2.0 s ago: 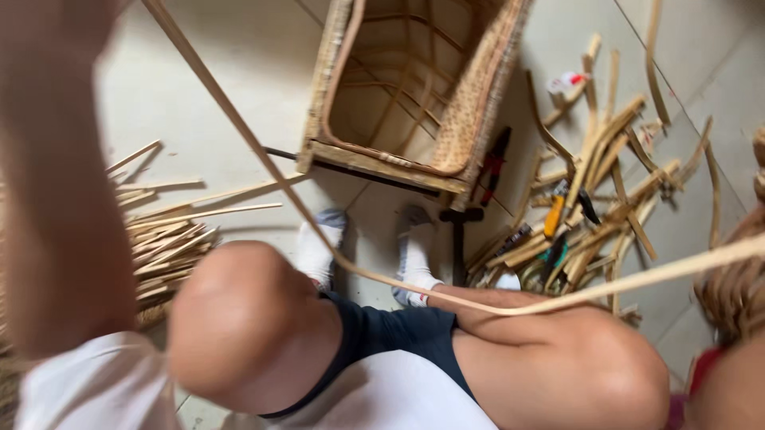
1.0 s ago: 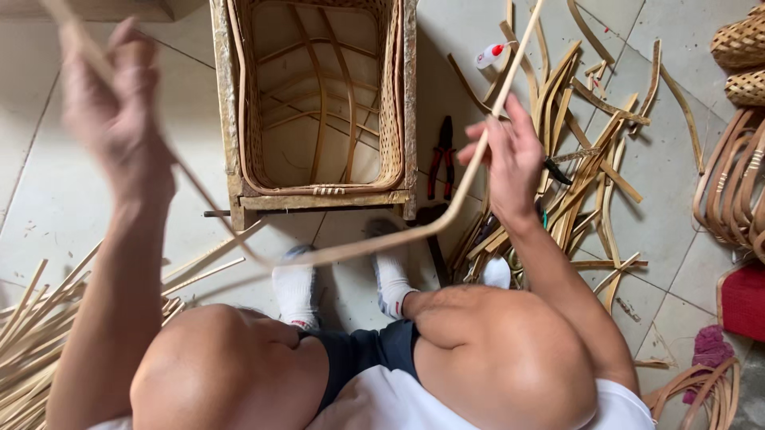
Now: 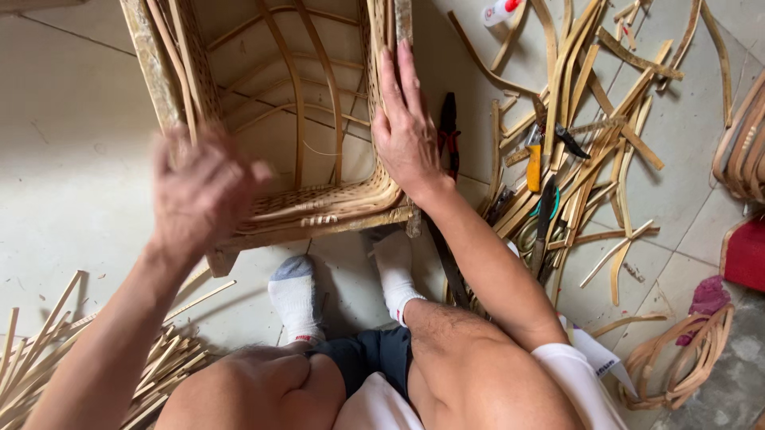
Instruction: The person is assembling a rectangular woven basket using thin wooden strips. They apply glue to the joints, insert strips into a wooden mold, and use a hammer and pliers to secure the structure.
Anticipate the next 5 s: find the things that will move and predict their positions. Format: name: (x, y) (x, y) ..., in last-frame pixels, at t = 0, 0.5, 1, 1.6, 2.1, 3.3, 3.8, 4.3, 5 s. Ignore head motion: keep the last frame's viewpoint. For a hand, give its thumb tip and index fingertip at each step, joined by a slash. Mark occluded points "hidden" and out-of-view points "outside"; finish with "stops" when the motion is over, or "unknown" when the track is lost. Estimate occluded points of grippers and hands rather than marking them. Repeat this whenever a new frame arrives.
long bent wooden strip: (388, 195) (387, 211) (391, 207) (400, 207) (419, 198) (414, 217) (404, 238) stops
dark-bladed knife: (544, 219) (544, 219) (544, 219) (544, 219) (544, 219) (544, 219) (544, 219) (544, 219) (574, 220)
left hand: (260, 181)/(223, 174) (300, 228)/(272, 236) (386, 217)/(386, 216) (337, 122)/(345, 119) outside unknown
right hand: (385, 104)/(386, 50) (384, 124)/(378, 73) (374, 123)/(375, 75) (384, 123)/(385, 72) (396, 126)/(410, 74) (396, 3)/outside (380, 27)/outside (501, 216)/(502, 210) (560, 227)/(561, 219)

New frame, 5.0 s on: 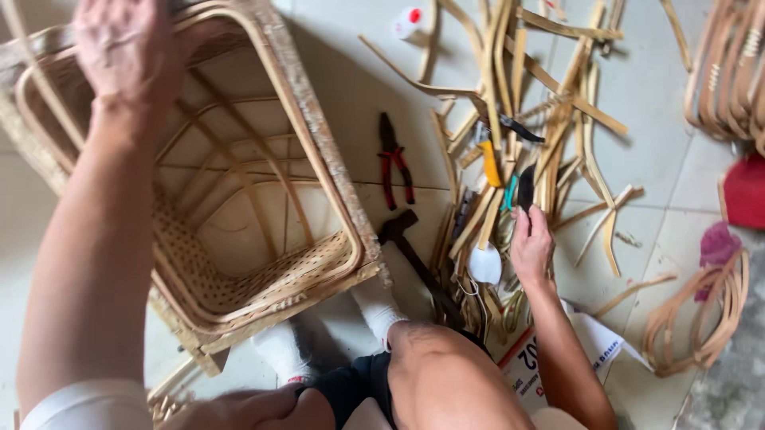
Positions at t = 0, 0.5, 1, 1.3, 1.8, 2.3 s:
long bent wooden strip: (356, 257) (352, 248) (361, 244) (356, 248) (347, 251) (338, 255)
dark-bladed knife: (526, 201) (312, 26) outside outside outside hidden
left hand: (209, 33)/outside (207, 10)/outside outside outside unknown
right hand: (521, 207)/(521, 198) (324, 42)/(330, 52) outside outside/(308, 3) outside (394, 95)/(408, 77)

